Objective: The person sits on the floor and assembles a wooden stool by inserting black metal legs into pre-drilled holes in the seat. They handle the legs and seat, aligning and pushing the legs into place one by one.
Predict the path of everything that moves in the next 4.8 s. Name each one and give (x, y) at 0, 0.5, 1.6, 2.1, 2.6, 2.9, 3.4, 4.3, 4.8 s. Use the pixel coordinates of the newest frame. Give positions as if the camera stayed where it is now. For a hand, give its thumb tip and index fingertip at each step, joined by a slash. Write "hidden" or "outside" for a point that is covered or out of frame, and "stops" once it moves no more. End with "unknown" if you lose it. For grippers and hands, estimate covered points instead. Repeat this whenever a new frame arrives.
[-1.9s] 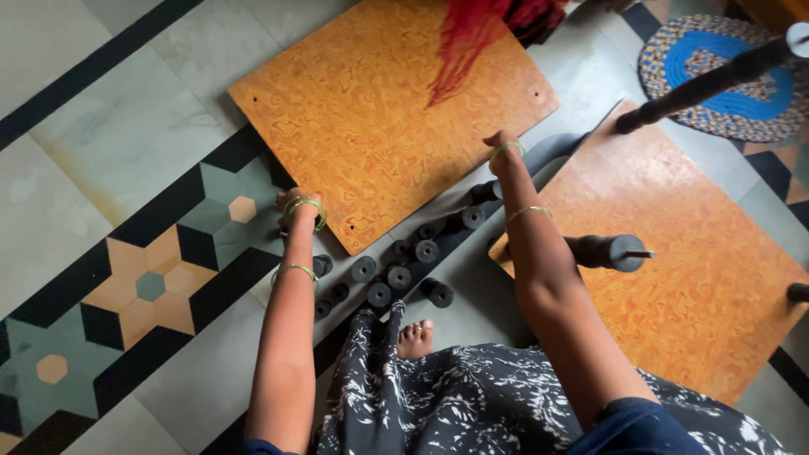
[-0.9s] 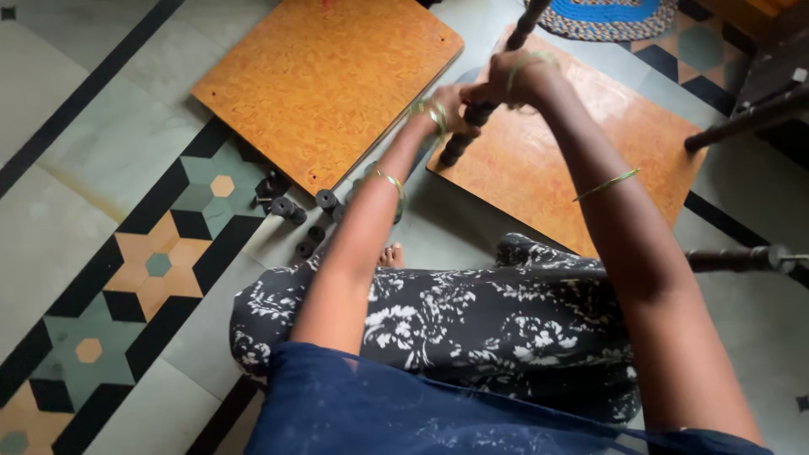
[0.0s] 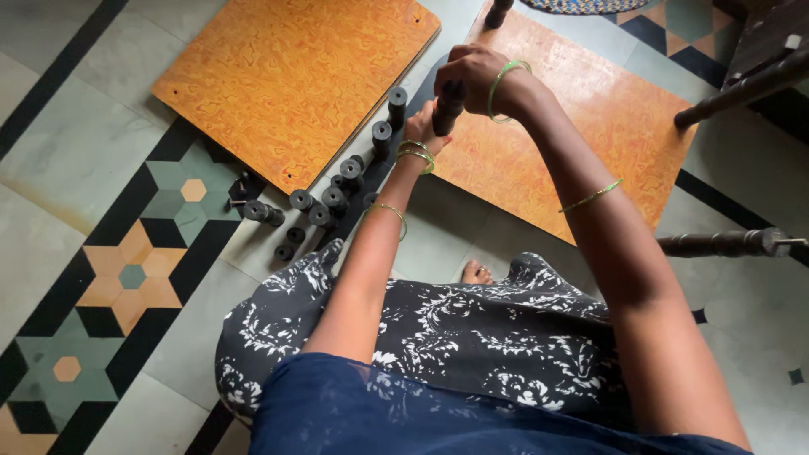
black leg segment with protruding bolt: (450, 96) (455, 99) (464, 96) (424, 58) (344, 108) (350, 126) (361, 129) (368, 120) (368, 120)
left hand: (450, 138)/(441, 106) (453, 136)/(438, 108) (452, 135)/(440, 108) (418, 81)/(396, 36) (363, 115)/(343, 97) (364, 137)/(350, 120) (367, 146)/(359, 114) (446, 147)/(436, 124) (447, 146)/(436, 120)
right hand: (462, 100)/(436, 88) (438, 109)/(453, 57) (459, 91)/(464, 67) (425, 44)/(433, 37) (413, 54)/(432, 21) (412, 63)/(423, 21) (430, 112)/(433, 76) (448, 141)/(431, 120) (441, 132)/(439, 105)

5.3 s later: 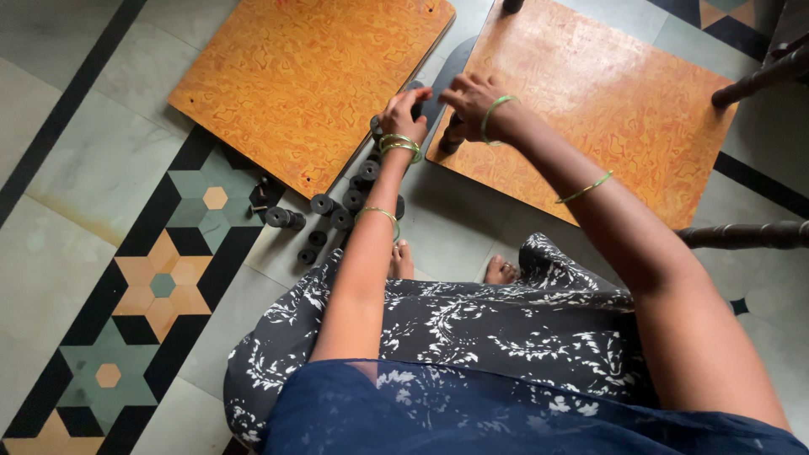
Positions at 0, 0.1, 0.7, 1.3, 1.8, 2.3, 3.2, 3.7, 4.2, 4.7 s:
short black leg connector piece: (458, 118) (460, 119) (439, 94) (406, 115) (396, 95) stops
left hand: (423, 121)/(429, 93) (419, 117)/(425, 90) (419, 96)/(425, 83) (421, 126)/(411, 107) (411, 163)/(419, 151) (418, 178)/(417, 156) (443, 153)/(440, 133) (436, 155)/(435, 134) (449, 167)/(440, 126) (448, 159)/(438, 129)
right hand: (456, 133)/(451, 107) (455, 129)/(457, 105) (454, 104)/(443, 101) (454, 75)/(437, 44) (460, 96)/(450, 78) (448, 145)/(453, 109) (445, 152)/(435, 128) (444, 156)/(442, 118) (444, 133)/(456, 114) (453, 154)/(436, 134)

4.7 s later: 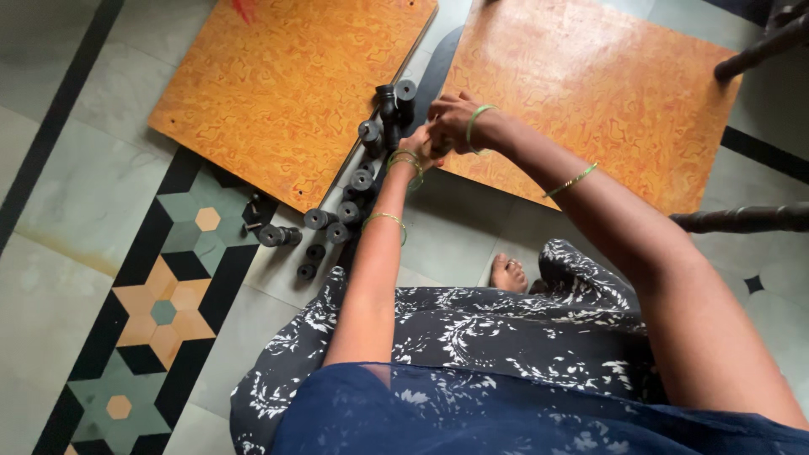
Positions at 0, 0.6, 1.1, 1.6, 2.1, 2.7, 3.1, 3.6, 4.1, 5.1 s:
black ribbed leg tube: (440, 142) (444, 141) (445, 141) (448, 138) (431, 66) (428, 60) (426, 87) (419, 84) (413, 81) (413, 81)
black leg segment with protruding bolt: (774, 219) (774, 219) (774, 219) (774, 219) (774, 219) (774, 219) (774, 219) (774, 219) (774, 219) outside
short black leg connector piece: (723, 220) (723, 220) (723, 220) (723, 220) (723, 220) (723, 220) (723, 220) (723, 220) (723, 220) (742, 210)
black ribbed leg tube: (689, 222) (689, 222) (689, 222) (689, 222) (689, 222) (689, 222) (689, 222) (689, 222) (689, 222) (727, 217)
small metal bolt: hidden hidden hidden hidden hidden (388, 68) (379, 74) (401, 72) (589, 75) hidden
left hand: (445, 156)/(433, 126) (447, 161)/(434, 122) (441, 158)/(432, 124) (436, 159)/(426, 122) (418, 81)/(395, 58) (400, 64)/(386, 44) (390, 69)/(381, 56) (412, 69)/(404, 55) (609, 75)/(610, 56) (710, 233)/(721, 195)
right hand: (450, 153)/(430, 133) (460, 137)/(444, 133) (452, 144)/(446, 136) (450, 125)/(439, 111) (453, 78)/(454, 37) (427, 59)/(435, 34) (426, 86)/(426, 65) (472, 39)/(482, 12) (716, 84)/(756, 59) (786, 203)/outside

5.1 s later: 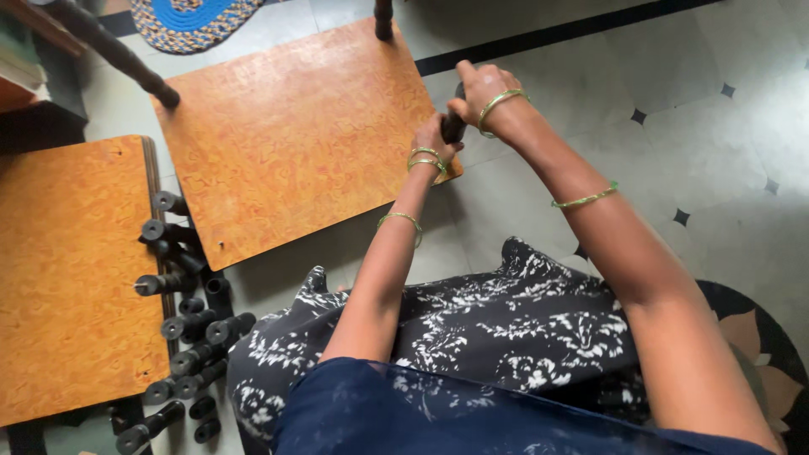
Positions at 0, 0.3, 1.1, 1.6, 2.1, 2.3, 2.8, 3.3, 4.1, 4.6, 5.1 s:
black leg segment with protruding bolt: (463, 101) (461, 101) (457, 94) (453, 93) (468, 52) (500, 83) (497, 147) (492, 141) stops
right hand: (450, 107)/(467, 79) (464, 124)/(461, 95) (451, 113)/(457, 79) (456, 116)/(445, 90) (501, 55)/(487, 36) (513, 93)/(512, 70) (505, 154)/(503, 137) (471, 111)/(486, 103) (463, 147)/(448, 131) (450, 145)/(450, 124) (452, 148)/(442, 127)

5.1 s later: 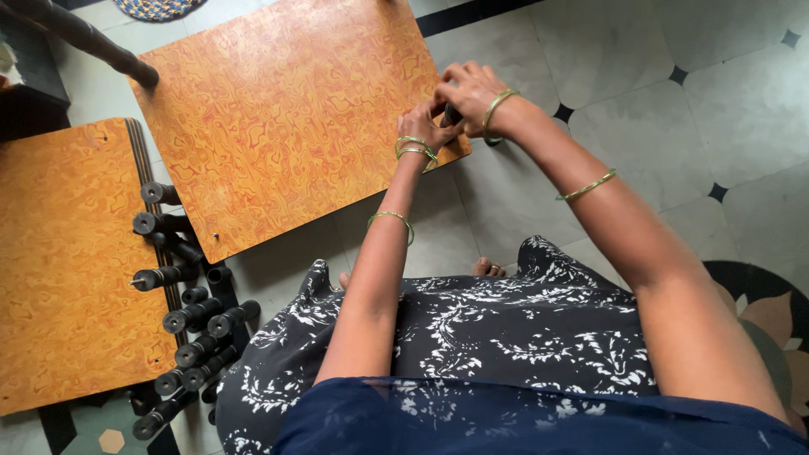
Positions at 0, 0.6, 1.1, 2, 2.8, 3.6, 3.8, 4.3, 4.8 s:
black leg segment with protruding bolt: (493, 138) (493, 138) (493, 138) (497, 55) (226, 279) (226, 276) (233, 283) stops
short black leg connector piece: (453, 111) (450, 116) (442, 82) hidden (219, 346) hidden hidden hidden hidden
left hand: (465, 125)/(448, 105) (461, 126)/(447, 107) (460, 89)/(435, 43) (336, 79)/(321, 66) (234, 349)/(213, 336) (261, 338)/(243, 320) (250, 339)/(233, 326) (286, 253)/(269, 257) (439, 166)/(432, 144)
right hand: (453, 128)/(442, 104) (453, 121)/(445, 104) (444, 86)/(448, 47) (511, 49)/(516, 33) (233, 271)/(213, 263) (234, 272)/(208, 266) (243, 254)/(216, 243) (407, 122)/(405, 94) (460, 134)/(476, 109)

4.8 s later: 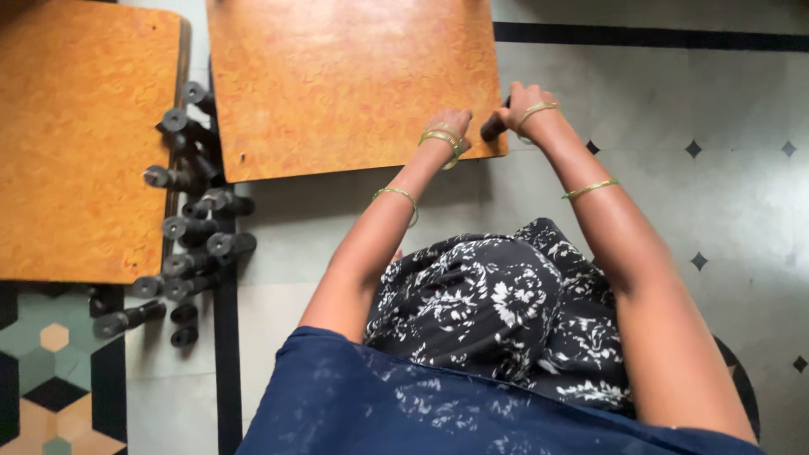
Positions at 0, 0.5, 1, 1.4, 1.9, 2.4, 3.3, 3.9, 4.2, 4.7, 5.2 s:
black ribbed leg tube: (496, 124) (499, 118) (503, 113) (507, 115) (508, 114) (509, 115) (509, 115) (508, 114) (507, 114) (503, 111) (503, 104)
left hand: (463, 144)/(463, 121) (434, 149)/(454, 125) (428, 168)/(458, 123) stops
right hand: (495, 115)/(515, 97) (500, 123)/(511, 92) (505, 114)/(506, 86) (523, 115)/(510, 106) (507, 119)/(511, 91) (511, 118)/(511, 90) (507, 111)/(517, 84) (506, 115)/(511, 90) (514, 119)/(507, 105) (504, 117)/(497, 100) (500, 111)/(511, 82)

